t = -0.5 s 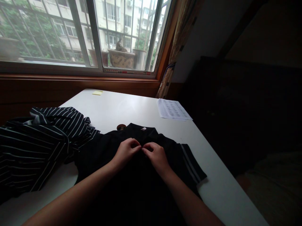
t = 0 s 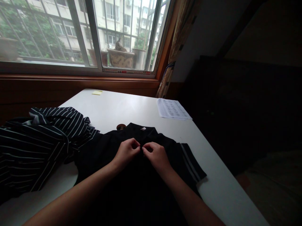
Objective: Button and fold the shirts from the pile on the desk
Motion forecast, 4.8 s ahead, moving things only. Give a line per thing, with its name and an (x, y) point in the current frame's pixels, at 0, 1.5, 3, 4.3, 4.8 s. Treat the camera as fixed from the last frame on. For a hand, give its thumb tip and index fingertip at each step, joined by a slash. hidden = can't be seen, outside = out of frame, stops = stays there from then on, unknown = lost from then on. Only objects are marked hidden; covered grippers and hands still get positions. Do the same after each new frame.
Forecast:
left hand: (139, 147)/(140, 147) (135, 140)/(139, 131) (142, 140)/(144, 140) (138, 140)/(140, 141) (142, 143)/(146, 144)
right hand: (144, 148)/(143, 149) (150, 144)/(147, 133) (148, 144)/(142, 143) (149, 143)/(144, 143) (150, 142)/(146, 142)

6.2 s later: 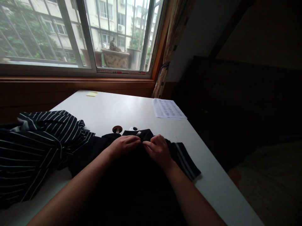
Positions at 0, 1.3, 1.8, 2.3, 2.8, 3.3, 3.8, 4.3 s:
left hand: (138, 146)/(141, 144) (138, 143)/(141, 143) (138, 143)/(141, 143) (139, 140)/(140, 141) (140, 141)/(139, 138) (139, 141)/(137, 138) (140, 142)/(138, 139) (141, 141)/(135, 138)

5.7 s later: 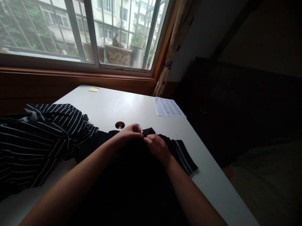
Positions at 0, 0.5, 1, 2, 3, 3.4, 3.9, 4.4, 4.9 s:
left hand: (144, 136)/(140, 132) (134, 126)/(133, 127) (105, 136)/(104, 134) (127, 136)/(132, 125) (129, 125)/(131, 124) (127, 123)/(129, 118) (113, 136)/(117, 132) (170, 156)/(171, 149) (162, 141)/(167, 138)
right hand: (148, 143)/(143, 140) (161, 136)/(158, 134) (178, 144)/(182, 148) (150, 140)/(149, 131) (137, 138)/(135, 138) (155, 139)/(150, 132) (193, 159)/(197, 159) (197, 142)/(199, 136) (168, 171)/(164, 153)

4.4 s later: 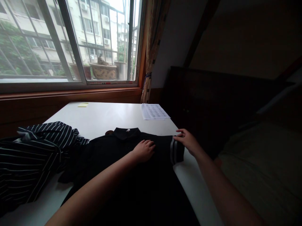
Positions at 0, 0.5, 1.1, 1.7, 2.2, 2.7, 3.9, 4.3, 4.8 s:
black polo shirt with striped cuffs: (124, 185) (124, 183) (123, 182) (124, 182) (126, 183) (133, 185) (139, 185) (144, 183) (142, 183)
left hand: (155, 152)/(157, 147) (148, 142)/(152, 139) (143, 149)/(147, 137) (155, 143)/(156, 135) (141, 153)/(145, 145) (110, 188)/(117, 171) (114, 143)/(117, 136) (107, 189)/(120, 171) (100, 178)/(109, 172)
right hand: (174, 137)/(176, 132) (148, 162)/(144, 149) (171, 169)/(165, 164) (179, 179)/(174, 181) (165, 156)/(164, 149) (168, 155)/(166, 150) (122, 161)/(118, 160) (131, 144)/(133, 139) (120, 137)/(120, 131)

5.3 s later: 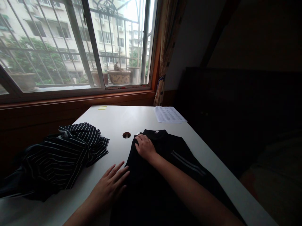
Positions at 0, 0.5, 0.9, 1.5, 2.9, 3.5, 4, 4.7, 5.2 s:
black polo shirt with striped cuffs: (160, 187) (160, 187) (158, 187) (155, 188) (173, 184) (165, 174) (164, 173) (165, 177) (166, 184)
left hand: (123, 184)/(132, 173) (125, 183)/(125, 182) (125, 180)/(120, 187) (138, 151)/(141, 146) (138, 131)/(137, 128) (116, 131)/(114, 132) (122, 147)/(128, 144) (100, 160)/(109, 157) (98, 180)/(106, 181)
right hand: (136, 145)/(134, 139) (131, 152)/(131, 143) (151, 153)/(147, 149) (209, 183)/(211, 185) (241, 194)/(243, 194) (207, 148)/(207, 150) (164, 160)/(162, 149) (222, 207)/(219, 188) (243, 214)/(229, 195)

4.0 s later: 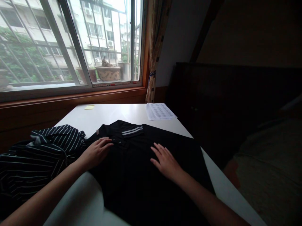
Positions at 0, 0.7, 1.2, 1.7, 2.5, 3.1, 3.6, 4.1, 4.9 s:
black polo shirt with striped cuffs: (152, 172) (153, 176) (153, 183) (150, 186) (150, 178) (150, 171) (152, 181) (155, 200) (152, 199)
left hand: (107, 149)/(114, 146) (83, 165)/(94, 161) (80, 188)/(89, 187) (99, 163)/(103, 163) (110, 139)/(112, 137) (110, 128)/(111, 129) (91, 147)/(96, 145) outside/(75, 223) (91, 163)/(89, 164)
right hand: (152, 159)/(151, 147) (206, 201)/(204, 183) (225, 205)/(213, 188) (212, 157)/(208, 155) (192, 138)/(189, 137) (194, 124)/(191, 125) (238, 157)/(228, 152) unknown

